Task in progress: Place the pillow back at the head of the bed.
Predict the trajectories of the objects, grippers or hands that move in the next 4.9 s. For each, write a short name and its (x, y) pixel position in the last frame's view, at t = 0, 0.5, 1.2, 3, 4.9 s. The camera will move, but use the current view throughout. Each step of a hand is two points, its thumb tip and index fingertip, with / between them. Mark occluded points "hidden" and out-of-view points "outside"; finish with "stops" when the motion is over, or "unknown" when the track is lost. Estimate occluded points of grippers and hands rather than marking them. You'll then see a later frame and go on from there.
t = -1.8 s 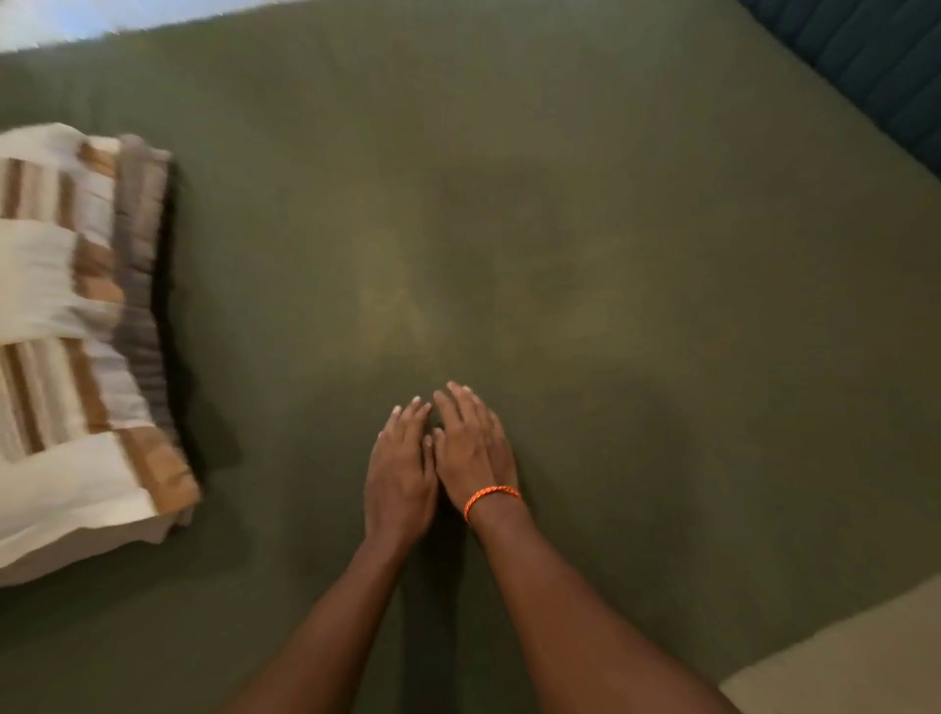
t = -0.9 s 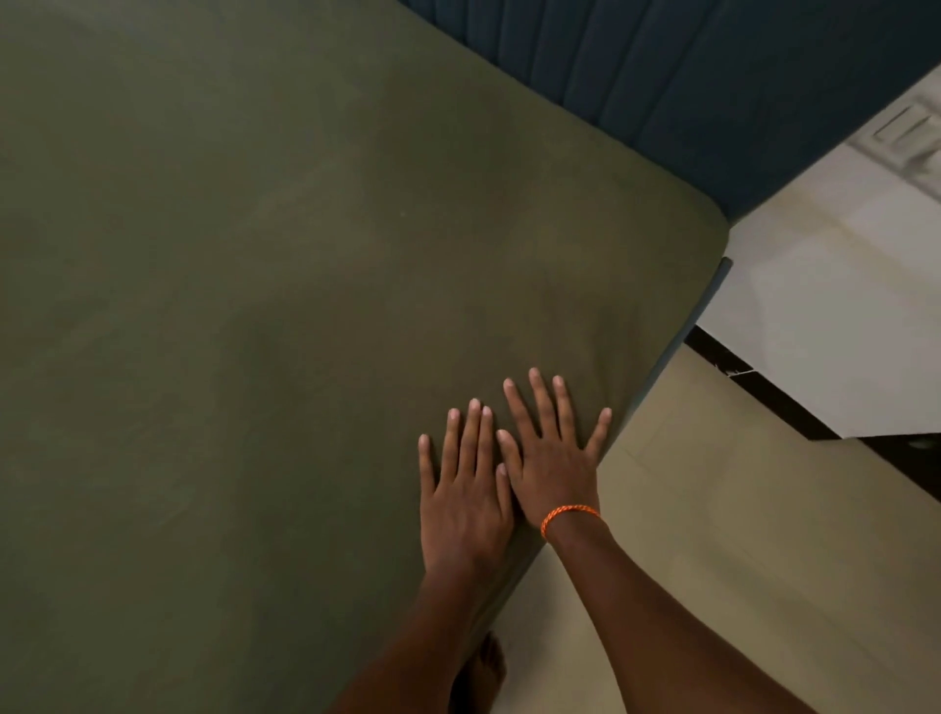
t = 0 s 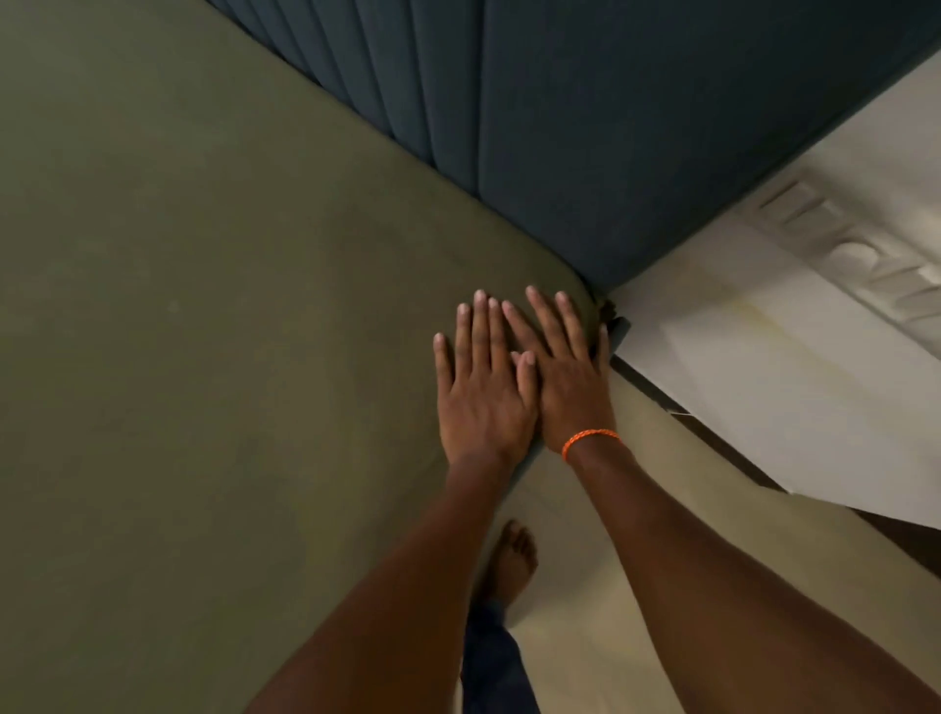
olive green bedsheet: (221, 339) (153, 400) (50, 669) outside outside
left hand: (522, 356)/(488, 308) (475, 335)/(504, 332) outside outside outside
right hand: (521, 355)/(521, 303) (570, 346)/(593, 347) outside/(309, 700) outside outside

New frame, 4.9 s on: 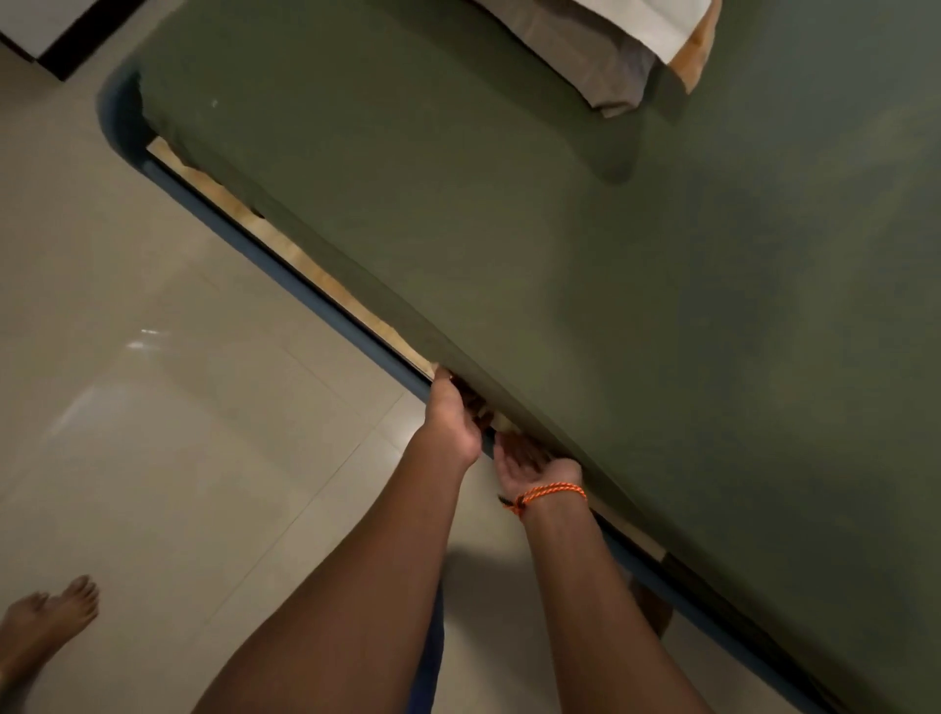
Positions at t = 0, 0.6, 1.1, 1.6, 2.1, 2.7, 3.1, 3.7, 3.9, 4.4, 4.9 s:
olive green bedsheet: (632, 265) (834, 66) stops
left hand: (452, 351)/(486, 362) (153, 299)/(204, 296) outside outside outside outside outside outside outside outside outside
right hand: (543, 452)/(517, 433) (309, 208)/(271, 203) outside unknown

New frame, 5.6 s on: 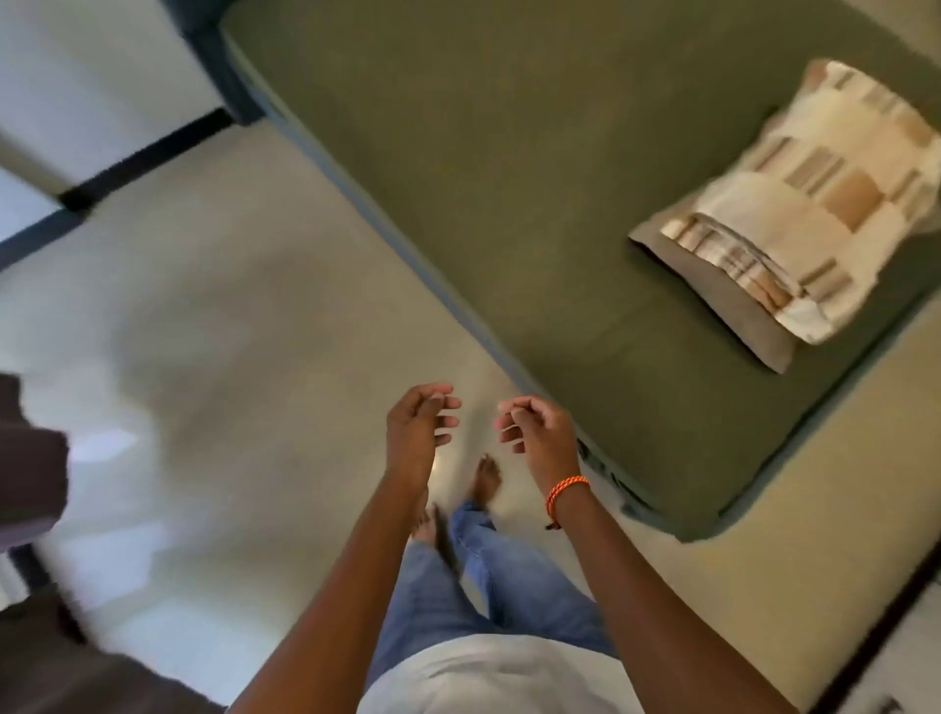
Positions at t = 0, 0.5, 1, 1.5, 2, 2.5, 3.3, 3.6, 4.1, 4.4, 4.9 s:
olive green bedsheet: (588, 177) (588, 177) (588, 177) (657, 389) (663, 389) (656, 376) (652, 371) (641, 368) (644, 373) (642, 376) (657, 368)
left hand: (436, 403)/(452, 395) (562, 481)/(582, 481) (646, 542)/(659, 535) (640, 507)/(646, 504) (633, 492)/(651, 499) (640, 486)/(662, 478) (713, 525)/(719, 516) (701, 541)/(718, 514) (690, 527)/(684, 504) (642, 493)/(655, 497) (632, 501)/(633, 491)
right hand: (518, 414)/(503, 415) (596, 521)/(582, 517) (671, 552)/(656, 540) (653, 542)/(653, 521) (697, 562)/(714, 549) (689, 534)/(690, 525) (721, 542)/(729, 531) (698, 540)/(712, 521) (705, 543)/(685, 532) (716, 532)/(691, 515) (696, 540)/(670, 541)

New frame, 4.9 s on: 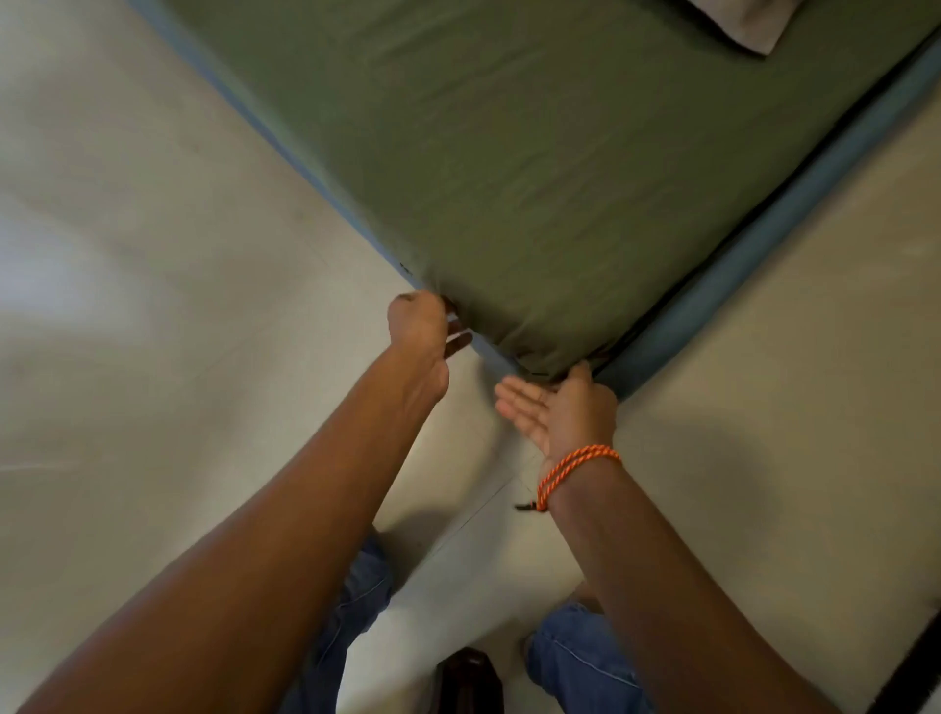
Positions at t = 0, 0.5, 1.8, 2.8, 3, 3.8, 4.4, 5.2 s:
olive green bedsheet: (537, 147) (515, 100) outside outside outside (445, 16) (478, 61) (496, 69)
left hand: (436, 311)/(449, 300) (387, 264)/(402, 268) (348, 223)/(356, 267) (477, 251)/(479, 273) (474, 265)/(479, 286) (534, 334)/(538, 333) (441, 287)/(495, 307) (459, 327)/(491, 307)
right hand: (568, 372)/(522, 385) (383, 225)/(401, 190) (373, 234)/(396, 246) (514, 252)/(505, 273) (516, 257)/(496, 282) (578, 330)/(574, 350) (548, 342)/(532, 340) (539, 390)/(524, 372)

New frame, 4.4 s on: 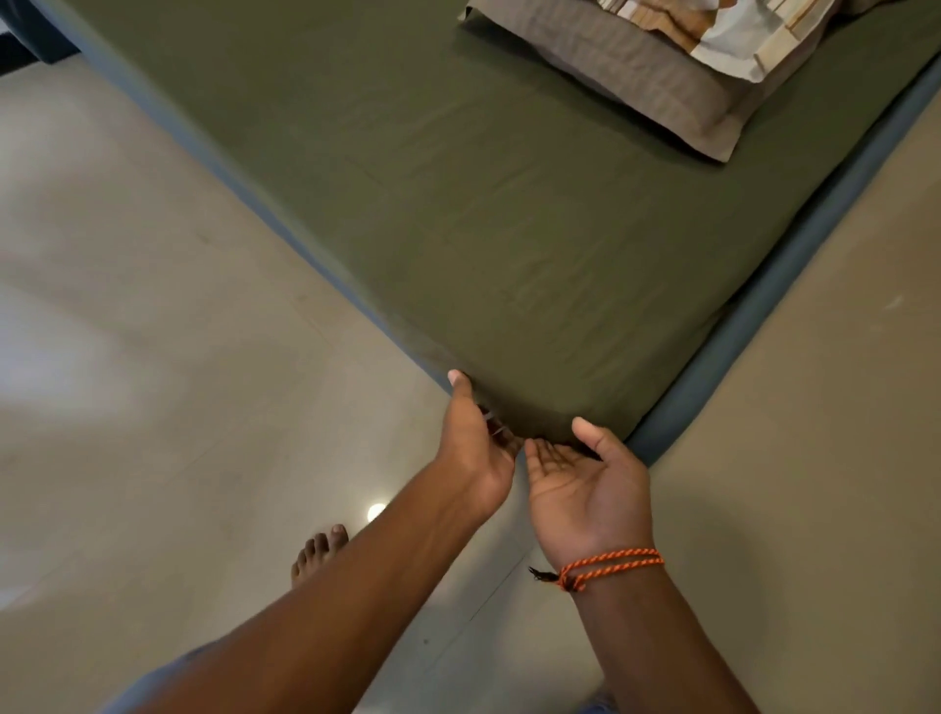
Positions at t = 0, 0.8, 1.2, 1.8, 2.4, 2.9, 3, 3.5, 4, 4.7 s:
olive green bedsheet: (485, 177) (500, 180) (381, 66) (381, 66) (381, 66) (381, 66) (381, 66) (381, 66) (365, 90) (329, 80)
left hand: (457, 372)/(508, 388) (474, 408)/(503, 388) (414, 378)/(422, 362) (41, 157)/(69, 140) outside outside outside outside outside outside
right hand: (566, 424)/(547, 421) (556, 470)/(539, 451) (461, 392)/(434, 400) outside outside outside outside outside outside outside

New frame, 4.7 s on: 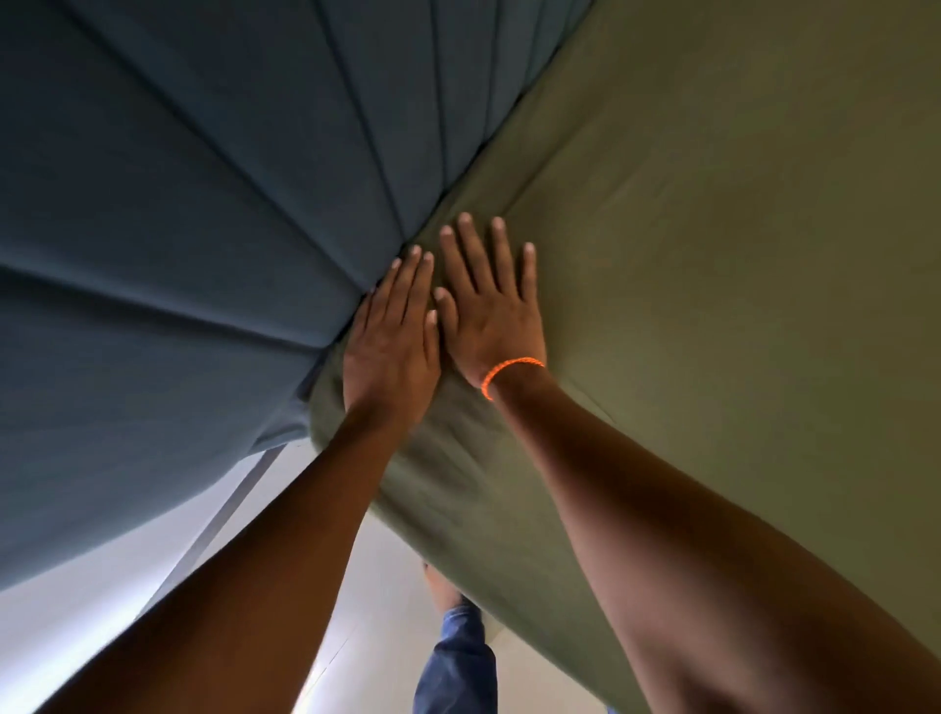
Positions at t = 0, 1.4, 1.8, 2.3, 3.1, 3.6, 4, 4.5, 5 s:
olive green bedsheet: (706, 339) (725, 338) (888, 287) stops
left hand: (421, 307)/(415, 258) (419, 469)/(411, 427) outside/(849, 614) unknown
right hand: (444, 291)/(458, 231) (470, 472)/(438, 454) (916, 684)/(841, 676) unknown

